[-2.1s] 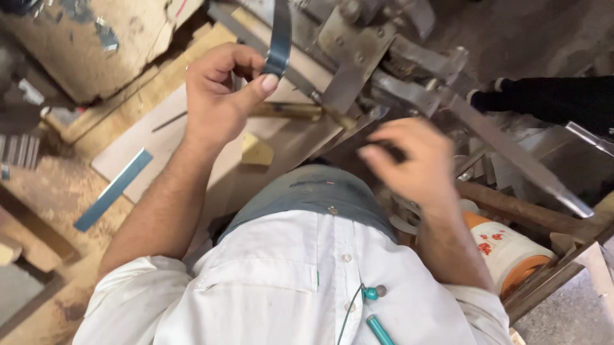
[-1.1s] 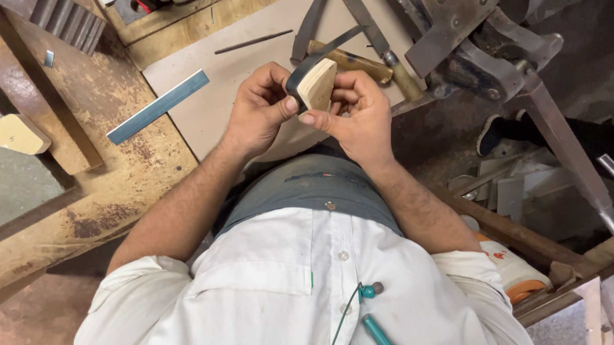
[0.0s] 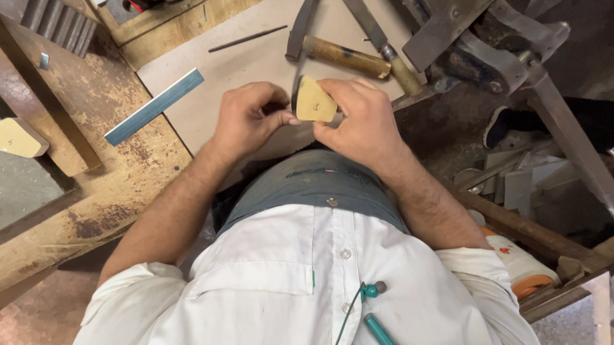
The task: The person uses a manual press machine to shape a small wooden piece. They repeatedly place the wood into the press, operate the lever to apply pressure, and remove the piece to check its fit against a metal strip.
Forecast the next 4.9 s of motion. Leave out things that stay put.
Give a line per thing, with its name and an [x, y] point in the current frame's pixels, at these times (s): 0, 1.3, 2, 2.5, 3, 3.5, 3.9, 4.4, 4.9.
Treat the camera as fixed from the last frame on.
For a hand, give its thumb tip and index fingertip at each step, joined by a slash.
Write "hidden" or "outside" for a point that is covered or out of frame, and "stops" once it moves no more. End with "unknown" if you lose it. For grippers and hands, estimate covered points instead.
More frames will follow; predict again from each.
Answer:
small yellow wooden block: [315, 101] [271, 89] [271, 89] [271, 89] [271, 89] [271, 89] [281, 111] [283, 116] [282, 118]
bent blue steel strip: [296, 81] outside outside outside outside [222, 80] [255, 96] [269, 100] [269, 92]
long metal press lever: [578, 146] [567, 164] [582, 184] [583, 184] [584, 168] [573, 154] stops
left hand: [295, 118]/[283, 103] outside outside outside outside [264, 140]/[265, 134] [278, 145]/[273, 118] [282, 144]/[276, 126] [290, 138]/[267, 106]
right hand: [316, 119]/[315, 87] [503, 129]/[532, 130] [506, 142]/[528, 144] [504, 142]/[524, 143] [501, 132]/[536, 121] [332, 135]/[333, 111] [296, 136]/[281, 90] [307, 140]/[283, 95] [299, 132]/[282, 99]

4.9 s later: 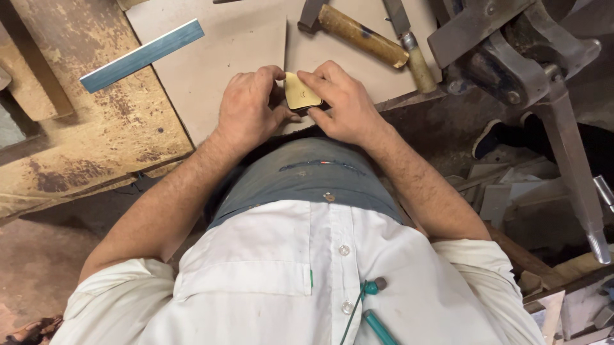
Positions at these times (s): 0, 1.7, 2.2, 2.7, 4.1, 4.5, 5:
small yellow wooden block: [301, 92] [351, 49] outside outside outside outside [382, 9]
bent blue steel strip: [285, 62] [336, 19] outside outside outside outside outside
wooden-handled hammer: [347, 29] [347, 29] [337, 47] outside outside [385, 34] [378, 19]
left hand: [299, 117]/[281, 77] [342, 92]/outside outside outside outside outside [334, 40]/outside
right hand: [310, 112]/[299, 72] [326, 87]/[344, 36] [344, 69]/[342, 36] outside outside [376, 83]/[394, 23] [350, 64]/[381, 19]

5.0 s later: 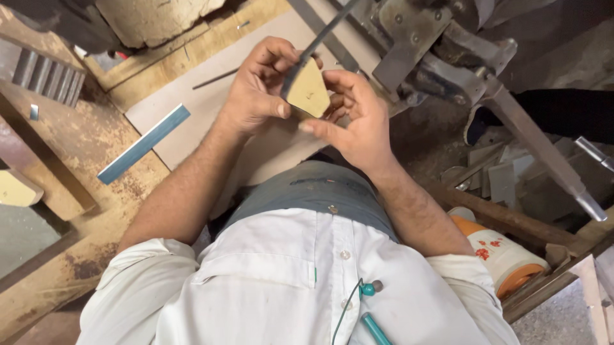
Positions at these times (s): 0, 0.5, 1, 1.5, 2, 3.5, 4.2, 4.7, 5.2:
small yellow wooden block: [309, 90] [312, 116] [320, 115] [324, 119] [327, 125] [285, 151] [251, 140] stops
bent blue steel strip: [309, 52] [306, 78] [302, 83] [305, 87] [293, 90] hidden [323, 39] outside outside
wooden-handled hammer: [313, 103] [294, 115] stops
long metal press lever: [547, 150] [547, 150] [547, 150] [547, 150] [547, 150] [547, 150] [547, 150] [547, 188] [536, 187]
left hand: [288, 109]/[291, 59] [286, 105]/[298, 93] [296, 110]/[301, 101] [303, 114]/[304, 107] [304, 114]/[291, 103] [254, 175]/[269, 157] [276, 61]/[303, 44] outside outside
right hand: [307, 122]/[323, 82] [312, 130]/[323, 99] [301, 140]/[324, 95] [318, 128]/[328, 99] [312, 143]/[326, 107] [296, 158]/[274, 139] [443, 106]/[478, 87] [471, 149]/[492, 151] [465, 156]/[486, 163]

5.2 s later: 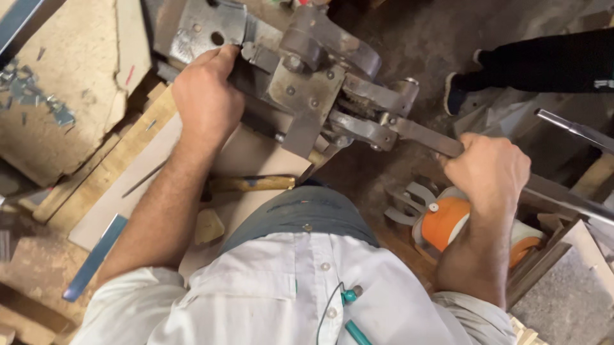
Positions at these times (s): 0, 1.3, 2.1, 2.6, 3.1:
small yellow wooden block: [208, 226] [208, 226] [208, 226] [208, 226] [234, 243]
bent blue steel strip: [243, 34] [239, 27] [247, 80] [238, 160] [233, 205]
long metal press lever: [508, 174] [510, 184] [498, 166] [476, 167] [476, 167]
left hand: [225, 76]/[238, 50] [227, 73]/[240, 45] [217, 102]/[237, 86] [218, 235]/[228, 227] [247, 230]/[232, 216]
right hand: [437, 155]/[460, 154] [453, 166]/[464, 156] [429, 156]/[457, 130] [289, 219]/[282, 207] [267, 218]/[244, 205]

